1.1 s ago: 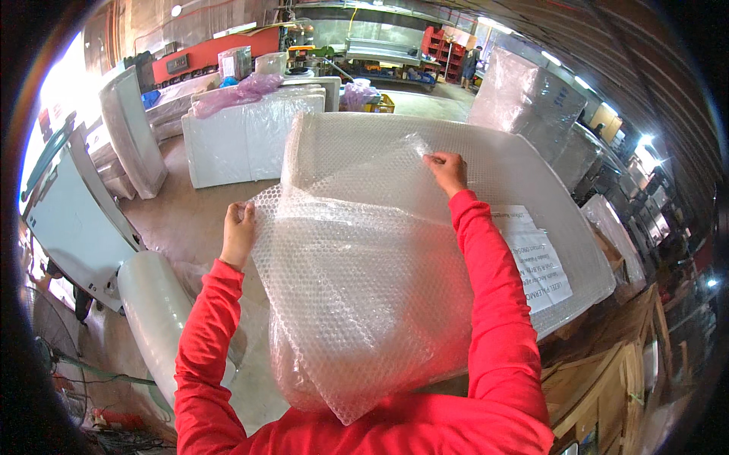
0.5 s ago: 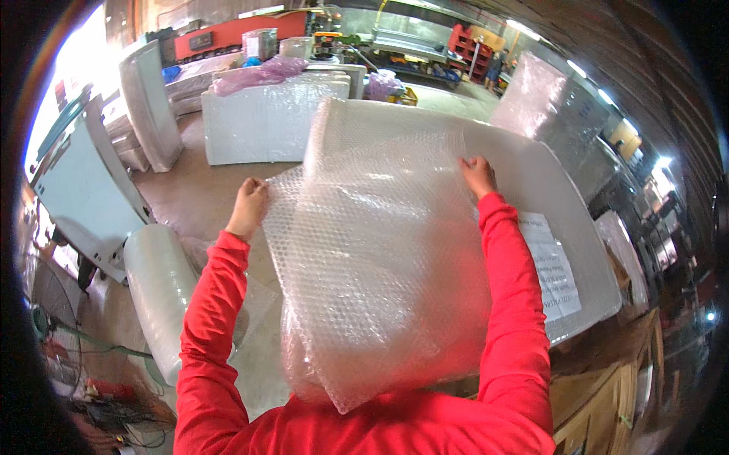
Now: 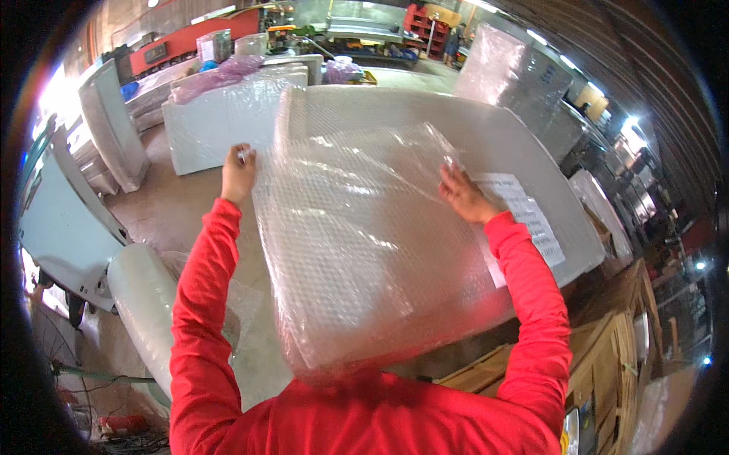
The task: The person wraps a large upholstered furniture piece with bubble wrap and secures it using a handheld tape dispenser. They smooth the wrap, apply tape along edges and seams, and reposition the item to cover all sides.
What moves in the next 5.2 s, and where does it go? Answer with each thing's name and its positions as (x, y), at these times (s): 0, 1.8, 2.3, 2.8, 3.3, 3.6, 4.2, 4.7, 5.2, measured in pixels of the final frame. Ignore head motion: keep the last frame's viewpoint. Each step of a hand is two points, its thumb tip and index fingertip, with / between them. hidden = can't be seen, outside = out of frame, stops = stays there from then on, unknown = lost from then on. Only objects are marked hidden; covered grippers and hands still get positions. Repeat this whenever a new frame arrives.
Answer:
clear bubble wrap sheet: (364, 239) (385, 294) (401, 239) (397, 246) (395, 244) (399, 250) (402, 252) (399, 249) (484, 264)
left hand: (252, 153)/(247, 148) (259, 294)/(261, 282) (258, 220)/(247, 249) (261, 218)/(251, 243) (357, 247)/(354, 206) (328, 235)/(323, 197) (287, 207)/(293, 181) (393, 316)/(410, 263) (431, 267)/(470, 226)
right hand: (441, 187)/(446, 163) (519, 312)/(508, 315) (521, 274)/(517, 296) (513, 284)/(519, 295) (436, 266)/(449, 232) (439, 271)/(455, 239) (484, 269)/(504, 248) (511, 283)/(523, 287) (593, 371)/(618, 319)

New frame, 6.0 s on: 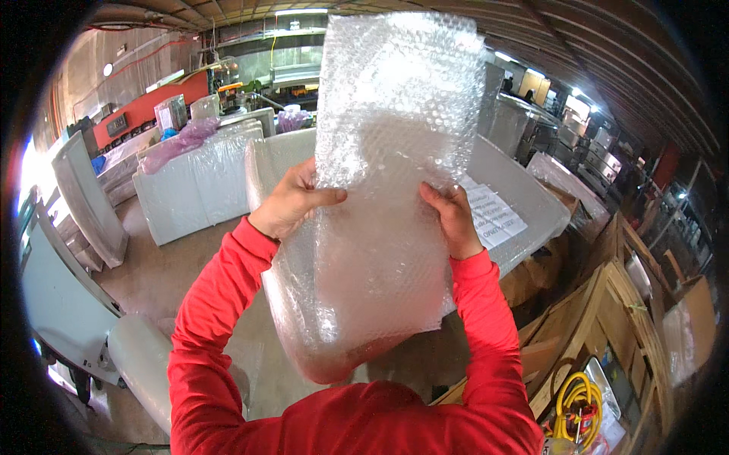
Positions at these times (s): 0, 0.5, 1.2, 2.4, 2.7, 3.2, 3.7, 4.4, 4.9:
clear bubble wrap sheet: (387, 188) (396, 223) (394, 281) (381, 282) (387, 296) (431, 349) (472, 356) (455, 369) (453, 370)
left hand: (343, 199)/(352, 163) (342, 224)/(351, 205) (333, 254)/(347, 231) (319, 281)/(339, 258) (352, 284)/(352, 239) (371, 349)/(397, 318) (442, 351)/(464, 315) (464, 281)/(495, 275) (463, 277)/(486, 283)
right hand: (423, 185)/(419, 166) (427, 219)/(428, 207) (457, 281)/(461, 196) (385, 374)/(372, 333) (400, 333)/(421, 290) (454, 324)/(467, 305) (479, 339)/(484, 331) (472, 359)/(473, 359) (468, 361)/(470, 360)

